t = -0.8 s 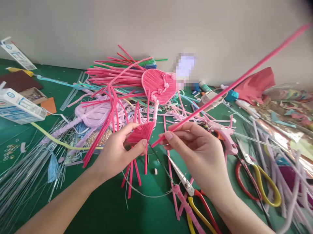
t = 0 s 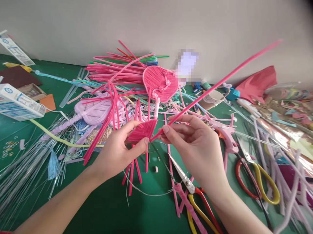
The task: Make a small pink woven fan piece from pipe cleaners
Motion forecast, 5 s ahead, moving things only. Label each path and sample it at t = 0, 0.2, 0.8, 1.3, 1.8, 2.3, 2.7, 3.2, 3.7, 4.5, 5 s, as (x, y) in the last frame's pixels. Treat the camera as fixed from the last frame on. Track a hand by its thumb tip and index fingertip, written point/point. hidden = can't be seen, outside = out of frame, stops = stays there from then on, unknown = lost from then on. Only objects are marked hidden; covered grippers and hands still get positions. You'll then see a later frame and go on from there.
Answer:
long hot pink pipe cleaner: (215, 87) (200, 98) (230, 78) (227, 70) (220, 70) (197, 84) (201, 75) (211, 65) (200, 74) (179, 79) (172, 85)
right hand: (162, 125)/(172, 123) (165, 124)/(175, 123) (160, 127)/(172, 125) (159, 128)/(171, 124) (158, 126)/(169, 121) (161, 123)/(170, 117) (158, 123)/(167, 118) (157, 124)/(166, 118) (156, 126)/(164, 119) (154, 119)/(158, 126) (154, 118)/(159, 128)

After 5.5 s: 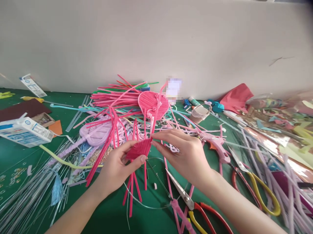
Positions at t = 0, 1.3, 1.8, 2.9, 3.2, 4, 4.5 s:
pink woven fan piece on wire frame: (139, 150) (157, 137) (167, 134) (176, 142) (177, 140) (174, 143) (178, 145)
long hot pink pipe cleaner: (156, 114) hidden (204, 158) (246, 184) (247, 171) (236, 162) (227, 178)
left hand: (150, 154)/(145, 145) (162, 144)/(162, 140) (171, 139)/(164, 128) (172, 152)/(175, 150) (178, 148)/(178, 146) (183, 153)/(182, 149) (186, 150)/(184, 154)

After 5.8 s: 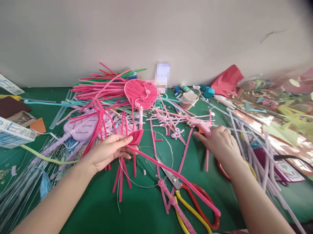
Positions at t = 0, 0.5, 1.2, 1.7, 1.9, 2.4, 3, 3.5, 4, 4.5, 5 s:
pink woven fan piece on wire frame: (135, 137) (138, 140) (137, 139) (137, 142) (139, 141) (138, 141) (138, 142) (138, 142) (137, 142) (138, 144) (138, 146)
long hot pink pipe cleaner: (176, 174) (177, 174) (180, 171) (168, 175) (165, 170) (162, 168) (162, 168) (162, 169) (170, 165) (175, 172) (177, 184)
pink hot glue gun: (202, 126) (202, 125) (222, 119) (181, 143) (175, 146) (172, 146) (172, 147) (172, 147) (194, 137) (208, 124) (197, 128)
left hand: (133, 139)/(135, 142) (135, 142)/(136, 146) (137, 138)/(136, 147) (140, 145)/(140, 149) (141, 145)/(141, 149) (140, 144)/(140, 151) (139, 144)/(139, 153) (139, 144)/(138, 152) (141, 145)/(139, 150) (138, 143)/(140, 144) (136, 143)/(133, 158)
right hand: (194, 132)/(208, 133) (195, 129)/(204, 136) (207, 128)/(221, 125) (176, 153)/(188, 162) (172, 157)/(182, 168) (170, 158)/(182, 170) (171, 159)/(181, 170) (171, 159)/(181, 170) (186, 148)/(206, 163) (200, 127)/(213, 137) (140, 148)/(145, 146)

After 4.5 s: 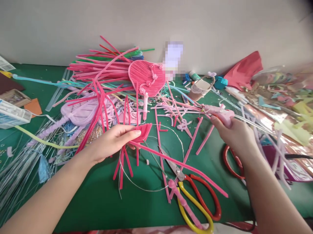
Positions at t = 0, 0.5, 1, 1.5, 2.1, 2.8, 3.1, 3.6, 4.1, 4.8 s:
long hot pink pipe cleaner: (182, 164) (186, 178) (186, 179) (184, 183) (179, 182) (183, 182) (181, 181) (178, 178) (177, 176) (182, 183)
pink hot glue gun: (220, 116) (210, 119) stops
left hand: (143, 131)/(143, 133) (141, 131)/(136, 147) (144, 139)/(140, 150) (146, 145)/(145, 149) (145, 145)/(143, 150) (148, 143)/(144, 148) (148, 142)/(143, 149) (149, 142)/(145, 148) stops
right hand: (209, 119)/(224, 130) (146, 137)/(151, 135) (147, 143)/(151, 143) (150, 143)/(155, 143) (151, 143)/(150, 144) (150, 143)/(150, 144) (148, 143)/(150, 145) (146, 140)/(147, 144) (146, 139)/(150, 142) (143, 136)/(148, 139)

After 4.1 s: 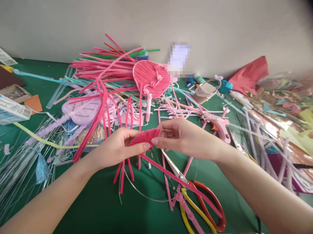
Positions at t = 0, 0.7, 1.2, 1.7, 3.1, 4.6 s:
long hot pink pipe cleaner: (183, 183) (189, 192) (186, 185) (185, 174) (179, 172) (177, 169)
pink hot glue gun: (219, 124) (219, 124) hidden hidden (194, 142) (191, 142)
left hand: (152, 146)/(150, 150) (153, 144)/(150, 151) (152, 138)/(149, 150) (152, 141)/(148, 144) (151, 137)/(150, 145) (150, 137)/(144, 147)
right hand: (151, 142)/(154, 146) (148, 140)/(152, 142) (193, 123)/(194, 133) unknown

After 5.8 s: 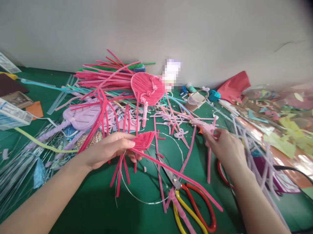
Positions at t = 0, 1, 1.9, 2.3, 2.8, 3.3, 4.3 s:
pink woven fan piece on wire frame: (143, 140) (147, 139) (147, 141) (146, 142) (145, 143) (146, 144) (147, 151)
long hot pink pipe cleaner: (179, 174) (180, 156) (186, 148) (186, 150) (188, 142) (177, 123) (165, 156)
left hand: (139, 145)/(144, 155) (148, 143)/(147, 133) (153, 148)/(148, 137) (153, 149)/(146, 138) (153, 150)/(144, 141) (152, 150)/(143, 141) (149, 161)/(145, 149)
right hand: (203, 129)/(212, 134) (186, 157)/(166, 153) (186, 151)/(163, 149) (187, 153)/(163, 150) (183, 143)/(169, 148) (166, 125)/(164, 131) (162, 149)/(160, 147)

